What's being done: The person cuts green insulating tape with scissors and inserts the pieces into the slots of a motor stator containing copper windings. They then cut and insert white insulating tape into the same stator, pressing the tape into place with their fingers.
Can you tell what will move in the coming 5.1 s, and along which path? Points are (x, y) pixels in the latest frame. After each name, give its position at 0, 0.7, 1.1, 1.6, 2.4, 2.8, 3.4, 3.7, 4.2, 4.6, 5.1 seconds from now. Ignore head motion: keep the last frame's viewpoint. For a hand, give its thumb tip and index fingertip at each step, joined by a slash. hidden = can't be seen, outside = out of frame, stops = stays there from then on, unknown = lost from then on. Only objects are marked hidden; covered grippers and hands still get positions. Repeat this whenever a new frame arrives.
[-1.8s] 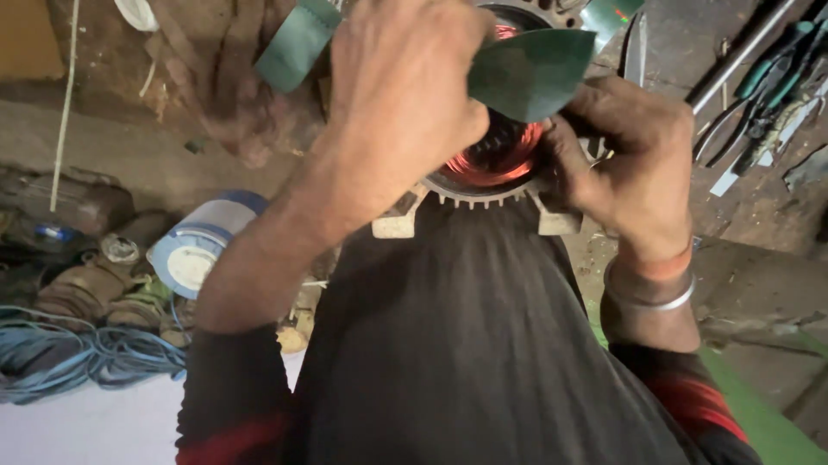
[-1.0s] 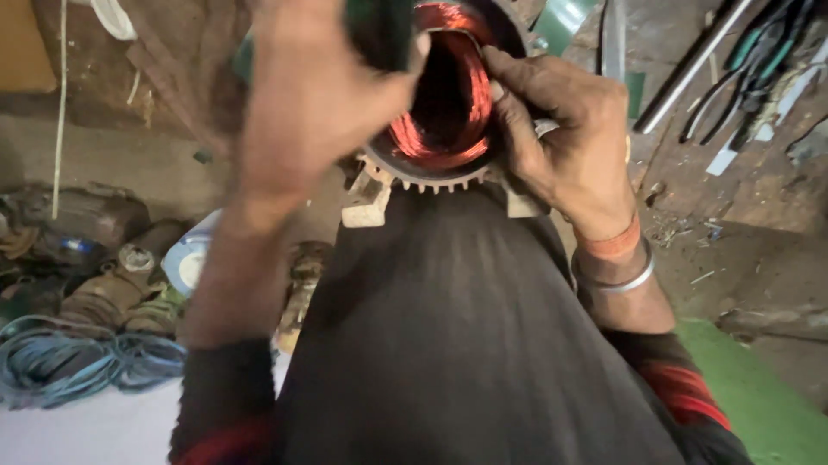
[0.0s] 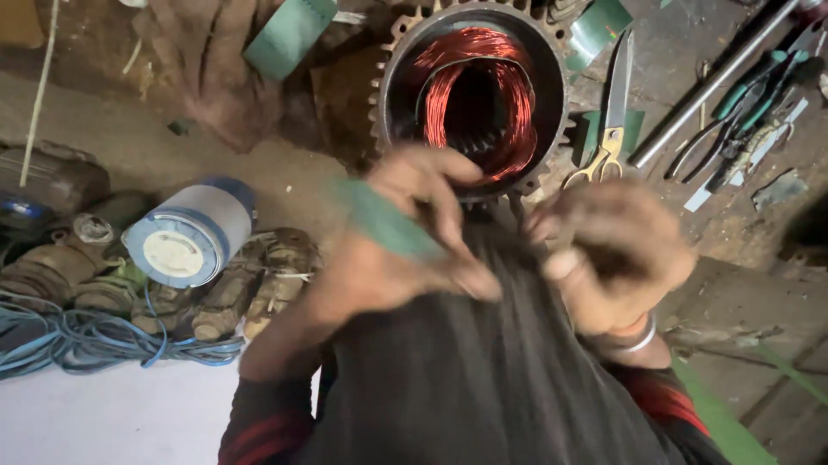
dark green insulating paper piece: (386, 222) (593, 179) (562, 166) (509, 180) (488, 128) (491, 136) (485, 153) (499, 148) (502, 149) (496, 147) (508, 141)
left hand: (490, 286)/(476, 182) (525, 352)/(510, 203) (521, 226)/(529, 197) (471, 188)/(474, 168) (429, 122)/(428, 77) (450, 143)/(445, 118) (446, 153)/(446, 141) (453, 151)/(442, 134) (458, 153)/(445, 162) (458, 145)/(448, 157) (464, 137)/(450, 143)
right hand: (553, 241)/(563, 215) (622, 198)/(614, 179) (608, 168)/(575, 141) (577, 158)/(551, 139) (543, 171)/(505, 125) (546, 164)/(514, 139) (556, 181)/(509, 151) (542, 180)/(539, 160) (545, 150)/(563, 133) (541, 147)/(557, 136) (551, 154)/(565, 128)

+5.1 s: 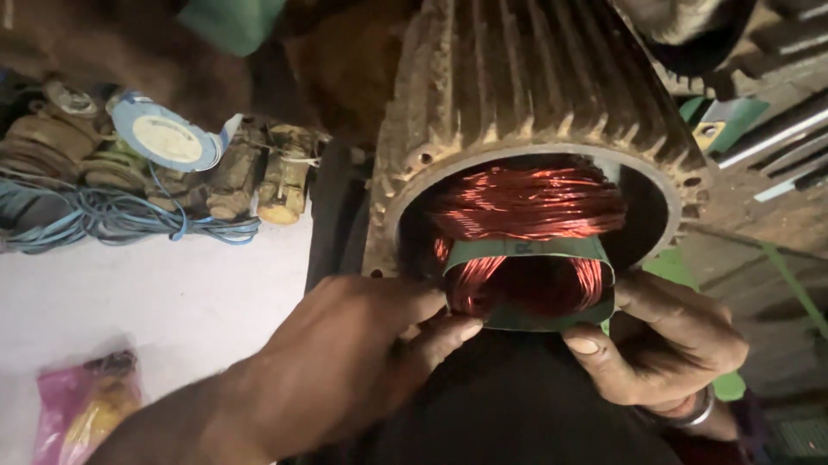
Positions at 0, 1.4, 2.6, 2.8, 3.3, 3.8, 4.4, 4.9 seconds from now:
dark green insulating paper piece: (524, 319) (521, 307) (537, 302) (552, 294) (559, 282) (560, 276) (560, 271) (569, 273)
left hand: (462, 343)/(444, 330) (474, 328)/(464, 296) (472, 312)/(516, 288) (482, 305)/(528, 287) (502, 295)/(531, 266) (512, 293)/(535, 257) (518, 283)/(522, 266) (533, 287)/(541, 270)
right hand: (577, 329)/(610, 277) (568, 313)/(598, 280) (577, 300)/(600, 271) (591, 296)/(595, 267) (590, 284)/(600, 263) (590, 276)/(595, 260) (601, 267)/(623, 256) (642, 292)/(650, 265)

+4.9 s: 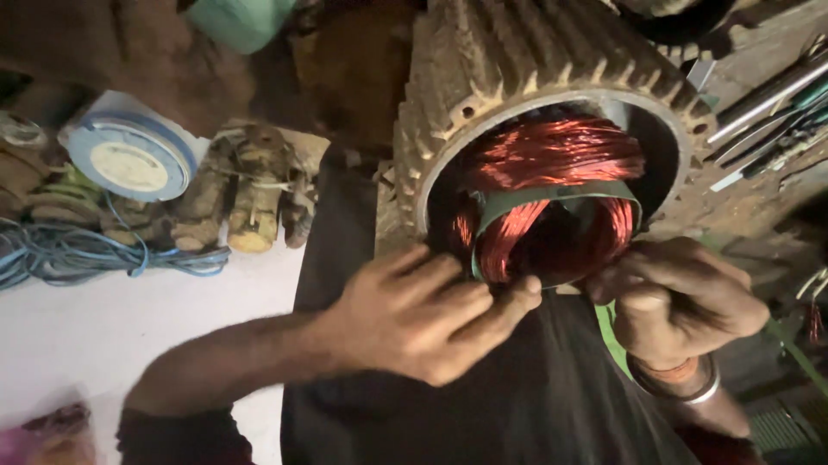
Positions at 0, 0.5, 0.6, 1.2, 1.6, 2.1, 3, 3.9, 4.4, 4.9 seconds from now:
dark green insulating paper piece: (556, 284) (529, 285) (529, 283) (512, 286) (530, 287) (545, 276) (530, 265) hidden hidden hidden
left hand: (519, 302)/(528, 282) (489, 284)/(474, 259) (483, 283)/(469, 256) (474, 277)/(453, 247) (497, 281)/(457, 203) (506, 280)/(470, 188) (511, 266)/(517, 275) (386, 244)/(405, 221) (387, 277)/(395, 259) (464, 329)/(534, 270)
right hand: (635, 300)/(638, 270) (546, 294)/(611, 265) (549, 288)/(609, 267) (601, 270)/(625, 258) (616, 260)/(649, 234) (594, 292)/(632, 217) (545, 271)/(550, 267) (432, 281)/(474, 211) (447, 230)/(505, 149) (538, 316)/(536, 252)

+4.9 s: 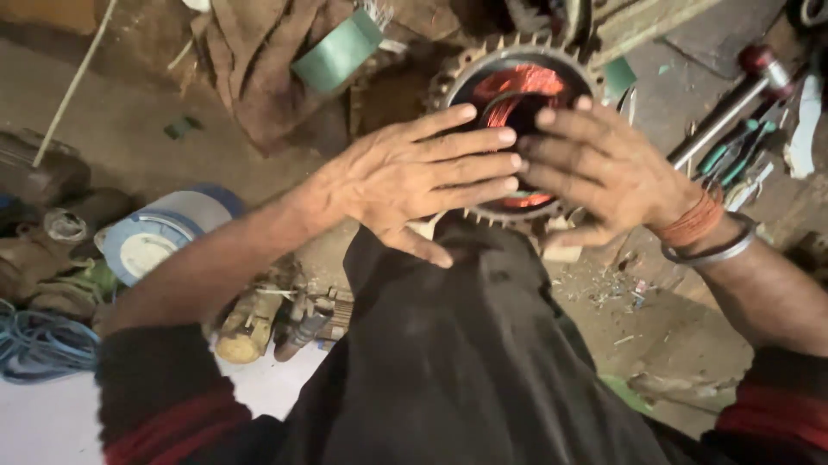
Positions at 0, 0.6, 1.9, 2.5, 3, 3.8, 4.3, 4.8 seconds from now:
left hand: (452, 265)/(510, 174) (482, 180)/(487, 163) (508, 212)/(536, 182) (511, 214)/(534, 195) (510, 221)/(536, 204) (493, 235)/(521, 200) (528, 227)/(539, 195) (523, 230)/(534, 203)
right hand: (523, 250)/(510, 162) (573, 198)/(561, 170) (484, 95)/outside (568, 164)/(550, 153) (574, 232)/(550, 184) (566, 247)/(558, 197) (642, 210)/(611, 198) (593, 170)/(591, 168)

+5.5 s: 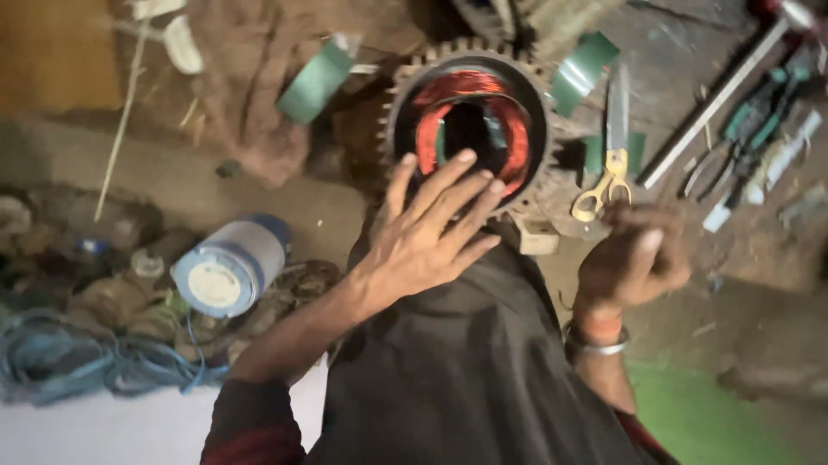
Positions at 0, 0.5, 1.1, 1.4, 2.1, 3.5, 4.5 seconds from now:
curved green insulating paper piece: (314, 83) (314, 83) (218, 11) (266, 35) (364, 126) stops
brown cloth rag: (252, 97) (252, 97) (257, 55) (300, 64) (336, 146) stops
white tape roll: (182, 45) (182, 45) (182, 45) (182, 45) (182, 45) (405, 178) (456, 290)
left hand: (489, 235)/(490, 189) (383, 105)/(320, 47) (259, 30)/outside (287, 45)/outside (265, 27)/(226, 10) (432, 212)/(416, 140) (544, 298)/(522, 261)
right hand: (659, 225)/(627, 211) (585, 209)/(582, 218) (578, 286)/(558, 268) (643, 183)/(631, 184) (814, 25)/(784, 45) (590, 281)/(590, 276) (649, 243)/(646, 234)

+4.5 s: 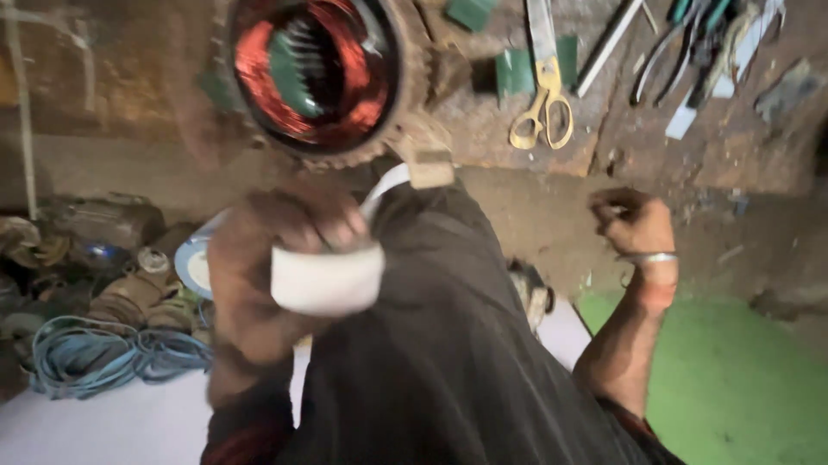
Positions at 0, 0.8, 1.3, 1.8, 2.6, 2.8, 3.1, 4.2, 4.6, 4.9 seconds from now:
white tape roll: (326, 278) (185, 264) (120, 293) (273, 291) (392, 259) (411, 271) (425, 273) (462, 212) (495, 189) (503, 178)
brass-handled scissors: (547, 75) (547, 75) (547, 75) (514, 154) (474, 351) (455, 362) (461, 351) (470, 266) (502, 232) (529, 246)
left hand: (336, 291)/(300, 247) (201, 275)/(137, 248) (112, 321)/(98, 271) (291, 298)/(249, 259) (423, 249)/(401, 206) (431, 247)/(420, 219) (432, 245)/(417, 212) (463, 206)/(470, 145) (488, 189)/(501, 115) (501, 199)/(507, 125)
right hand: (589, 189)/(587, 179) (455, 201)/(459, 225) (494, 191)/(497, 191) (507, 135)/(519, 139) (461, 381)/(462, 355) (449, 389)/(455, 357) (475, 389)/(458, 364) (443, 297)/(454, 294) (471, 273)/(470, 267) (501, 288)/(510, 257)

